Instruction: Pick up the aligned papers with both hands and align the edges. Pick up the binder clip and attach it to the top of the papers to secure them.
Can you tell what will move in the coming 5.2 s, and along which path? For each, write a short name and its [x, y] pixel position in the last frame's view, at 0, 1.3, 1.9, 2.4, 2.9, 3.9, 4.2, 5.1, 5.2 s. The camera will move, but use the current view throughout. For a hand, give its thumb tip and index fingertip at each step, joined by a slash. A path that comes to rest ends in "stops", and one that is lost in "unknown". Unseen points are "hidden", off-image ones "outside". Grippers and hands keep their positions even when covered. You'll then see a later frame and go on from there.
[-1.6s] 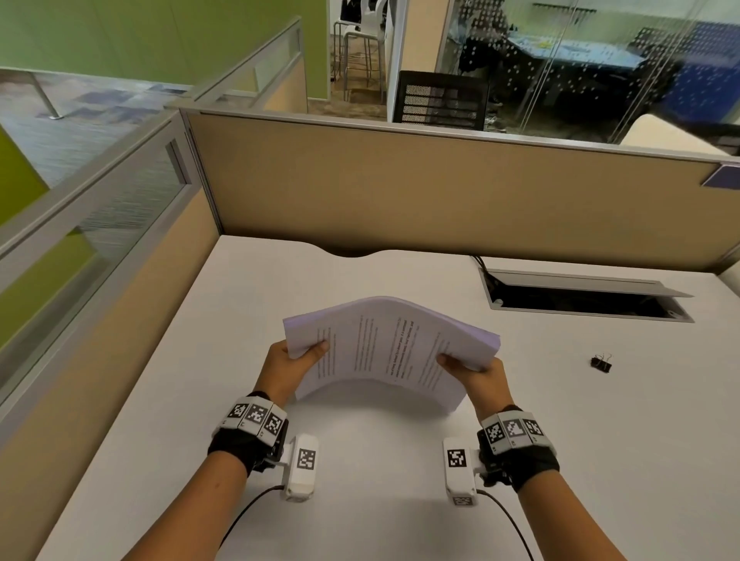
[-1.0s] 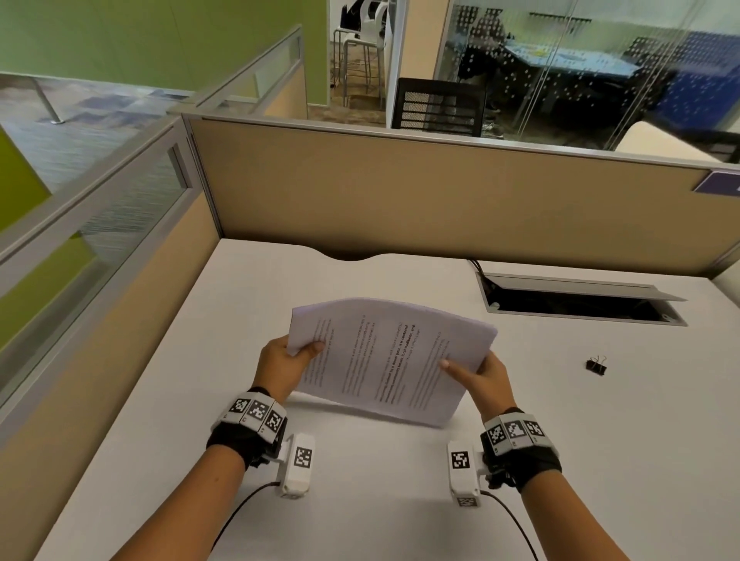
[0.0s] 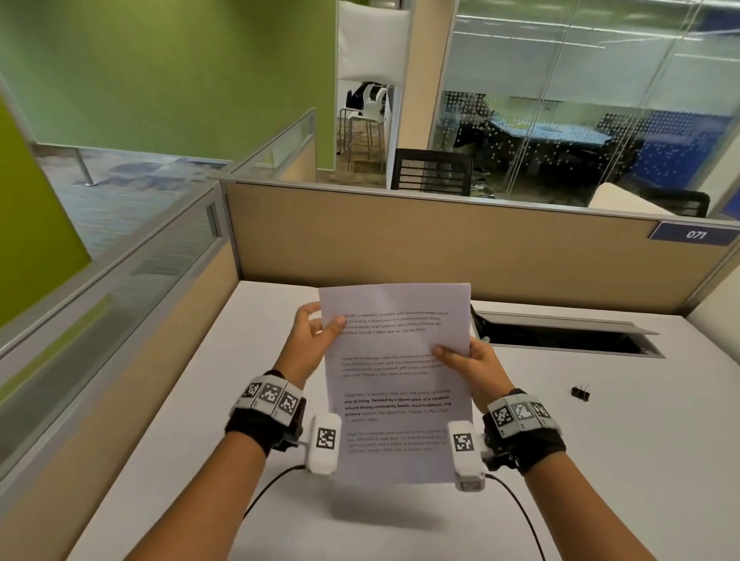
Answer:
stack of printed white papers: [395, 382] [385, 362] [387, 351] [381, 360] [386, 416] [422, 495] [425, 493] [434, 488] [434, 486]
black binder clip: [579, 393] [579, 393] [579, 393] [579, 393] [579, 393] [579, 393] [578, 385] [511, 368] [471, 361]
left hand: [343, 318]/[331, 308] [355, 320]/[332, 306] [344, 348]/[342, 333] [335, 366]/[338, 349] [345, 417]/[349, 398] [370, 412]/[372, 416] [377, 414]/[376, 414] [381, 413]/[383, 406] [381, 413]/[383, 407]
right hand: [428, 349]/[430, 341] [419, 339]/[428, 325] [413, 361]/[416, 352] [409, 373]/[410, 363] [421, 409]/[421, 400] [479, 459]/[483, 454] [560, 398]/[563, 401] [504, 362]/[511, 364] [472, 360]/[484, 353]

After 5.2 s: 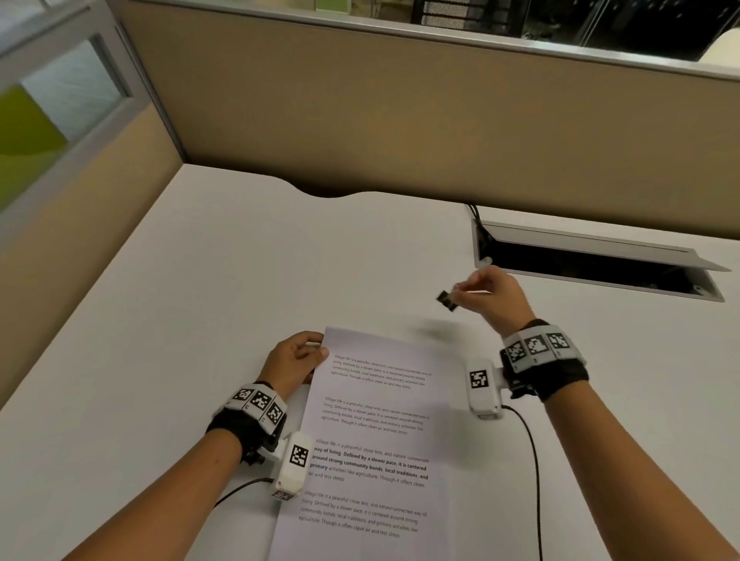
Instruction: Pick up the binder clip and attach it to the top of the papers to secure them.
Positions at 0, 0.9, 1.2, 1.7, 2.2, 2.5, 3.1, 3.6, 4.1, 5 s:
stack of printed white papers: [375, 440] [369, 441] [368, 438] [368, 441] [365, 438] [364, 438] [378, 403] [321, 357] [195, 259] [176, 227]
black binder clip: [446, 301] [335, 321] [339, 308] [334, 322] [321, 328] [323, 330] [333, 296] [266, 242] [72, 161] [75, 145]
left hand: [326, 350]/[329, 343] [325, 350]/[327, 343] [324, 350]/[326, 343] [324, 350]/[326, 341] [323, 349]/[325, 340] [323, 349]/[324, 340] [320, 423]/[329, 401] [243, 394]/[259, 381] [128, 304]/[145, 294] [115, 273]/[117, 266]
right hand: [452, 296]/[469, 289] [365, 318]/[376, 310] [369, 308]/[384, 294] [366, 318]/[374, 313] [342, 329]/[359, 311] [337, 330]/[345, 310] [375, 286]/[370, 285] [342, 242]/[346, 224] [252, 314]/[262, 309] [215, 285]/[235, 276]

